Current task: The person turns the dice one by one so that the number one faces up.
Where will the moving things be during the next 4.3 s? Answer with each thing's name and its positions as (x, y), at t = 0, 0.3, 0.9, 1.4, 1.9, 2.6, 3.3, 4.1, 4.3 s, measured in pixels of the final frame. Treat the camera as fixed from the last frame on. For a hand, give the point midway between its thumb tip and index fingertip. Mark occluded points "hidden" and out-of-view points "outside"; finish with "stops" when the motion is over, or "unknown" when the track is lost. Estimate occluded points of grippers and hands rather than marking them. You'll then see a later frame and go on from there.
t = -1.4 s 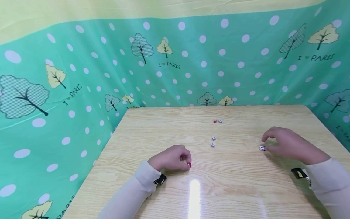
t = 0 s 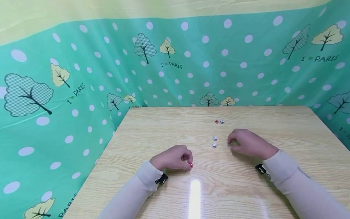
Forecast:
white die: (214, 145) (214, 145) (214, 144) (215, 146) (219, 152) (236, 168) stops
right hand: (229, 148) (222, 147) (213, 148) (213, 149) (218, 155) (233, 171) (232, 174) (239, 171) (235, 173)

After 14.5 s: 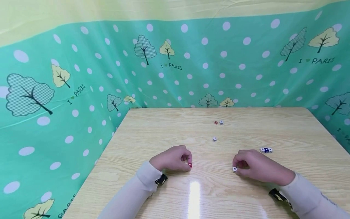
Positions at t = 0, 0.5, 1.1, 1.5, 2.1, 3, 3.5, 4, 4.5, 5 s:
white die: (235, 169) (235, 169) (235, 168) (241, 158) (254, 150) (259, 149) stops
right hand: (234, 171) (234, 171) (235, 171) (242, 162) (253, 152) (260, 152) (268, 142) (270, 138) (259, 128) (236, 132)

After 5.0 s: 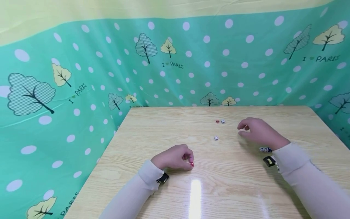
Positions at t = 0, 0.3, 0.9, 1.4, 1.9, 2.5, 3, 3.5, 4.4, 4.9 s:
white die: (216, 138) (216, 138) (216, 138) (216, 138) (220, 145) (227, 163) (230, 170) stops
right hand: (238, 132) (226, 136) (216, 139) (216, 141) (220, 149) (227, 166) (230, 173) (229, 173) stops

